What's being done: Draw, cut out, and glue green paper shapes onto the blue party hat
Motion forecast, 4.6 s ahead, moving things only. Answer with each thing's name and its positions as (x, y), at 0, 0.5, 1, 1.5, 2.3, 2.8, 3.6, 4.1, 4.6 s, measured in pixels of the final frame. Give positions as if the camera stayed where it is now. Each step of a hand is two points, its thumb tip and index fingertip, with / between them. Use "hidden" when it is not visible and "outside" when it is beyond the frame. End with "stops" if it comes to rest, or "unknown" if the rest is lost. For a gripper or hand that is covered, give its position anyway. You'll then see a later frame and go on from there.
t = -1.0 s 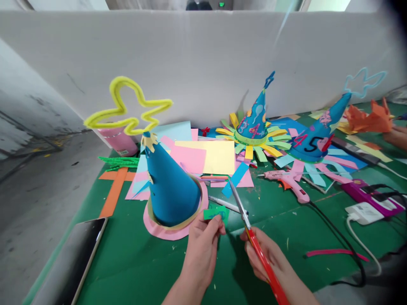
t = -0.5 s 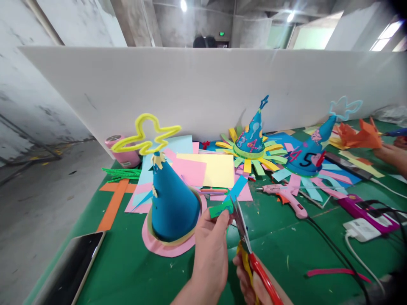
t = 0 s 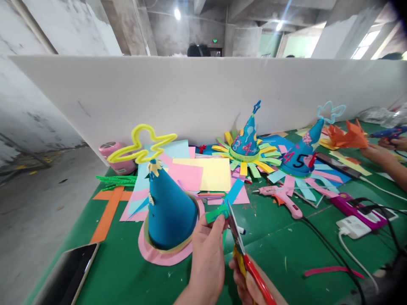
red and yellow scissors: (246, 258) (244, 255) (244, 255) (247, 256) (258, 255) (260, 258) (258, 259) (259, 258) (263, 258)
small green paper piece: (218, 213) (219, 215) (219, 216) (220, 216) (224, 217) stops
left hand: (224, 214)/(221, 213) (225, 215)/(223, 218) (226, 218)/(225, 222) (228, 217)/(227, 220) (233, 217)/(232, 216) (232, 216)/(234, 217) (232, 217)/(232, 217) (233, 217)/(233, 217) (234, 220)/(236, 219)

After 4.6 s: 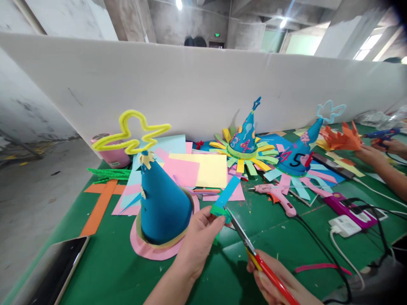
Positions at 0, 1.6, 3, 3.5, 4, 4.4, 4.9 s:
red and yellow scissors: (256, 255) (252, 259) (250, 258) stops
left hand: (228, 216)/(231, 215) (227, 216)/(222, 226) (224, 215)/(220, 226) stops
right hand: (256, 270)/(251, 276) (253, 277)/(243, 280) (252, 274)/(241, 282) unknown

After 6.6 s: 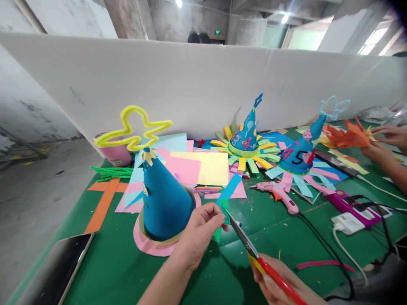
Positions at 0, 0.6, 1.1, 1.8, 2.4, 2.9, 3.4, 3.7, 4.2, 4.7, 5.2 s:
small green paper piece: (225, 209) (224, 206) (226, 209) (227, 210) (227, 211) (226, 210) (226, 209) (226, 212) (225, 218) stops
right hand: (266, 277)/(253, 273) (262, 276)/(254, 281) (257, 271)/(245, 281) (266, 276)/(246, 283) (266, 273)/(247, 281) (264, 270)/(247, 280) (266, 273)/(248, 282) (262, 271)/(249, 282) (264, 273)/(257, 279) (263, 273)/(261, 275) (262, 271)/(263, 275)

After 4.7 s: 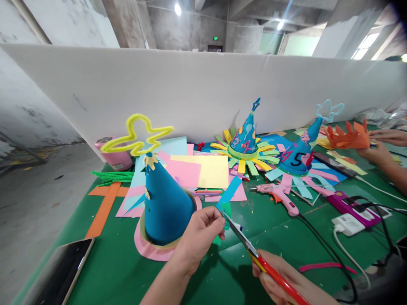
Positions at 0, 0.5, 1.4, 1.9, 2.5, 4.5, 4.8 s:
red and yellow scissors: (259, 258) (257, 257) (254, 254) (252, 253) (251, 251) hidden (251, 251)
small green paper piece: (225, 220) (224, 219) (225, 215) (224, 213) (224, 210) (225, 215) (225, 215)
right hand: (264, 276)/(262, 278) (263, 273)/(265, 278) (262, 270)/(247, 275) (260, 271)/(243, 274) (258, 262)/(244, 274) unknown

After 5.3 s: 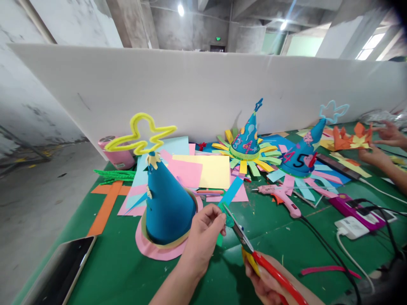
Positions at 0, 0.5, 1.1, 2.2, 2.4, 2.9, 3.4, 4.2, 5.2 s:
small green paper piece: (226, 215) (226, 215) (227, 215) (228, 220) (229, 220) (230, 219) stops
left hand: (228, 213)/(223, 224) (228, 214)/(223, 224) (230, 215)/(224, 226) (231, 217)/(224, 225) (231, 219)/(226, 225) (231, 214)/(228, 225) (232, 216)/(229, 226) (237, 222)/(233, 233) (238, 224)/(233, 233)
right hand: (266, 270)/(251, 280) (262, 270)/(248, 276) (261, 270)/(248, 282) (259, 273)/(249, 276) (262, 272)/(253, 280) (260, 267)/(248, 279) (264, 271)/(251, 281) (253, 275)/(239, 267) (260, 269)/(244, 277)

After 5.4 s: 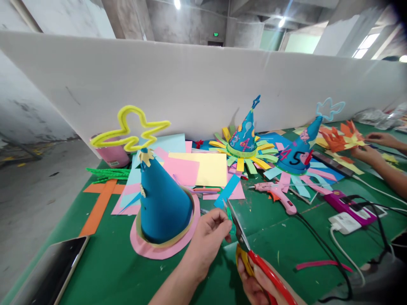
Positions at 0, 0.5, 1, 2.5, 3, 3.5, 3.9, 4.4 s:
red and yellow scissors: (249, 252) (248, 252) (248, 254) (247, 250) (245, 250) (246, 249) (245, 249) (262, 229)
right hand: (253, 264)/(240, 275) (257, 266)/(240, 274) (258, 268)/(240, 276) (251, 262)/(238, 275) (250, 260)/(236, 272) (246, 258)/(233, 273) (247, 257)/(234, 272) (255, 242)/(248, 239)

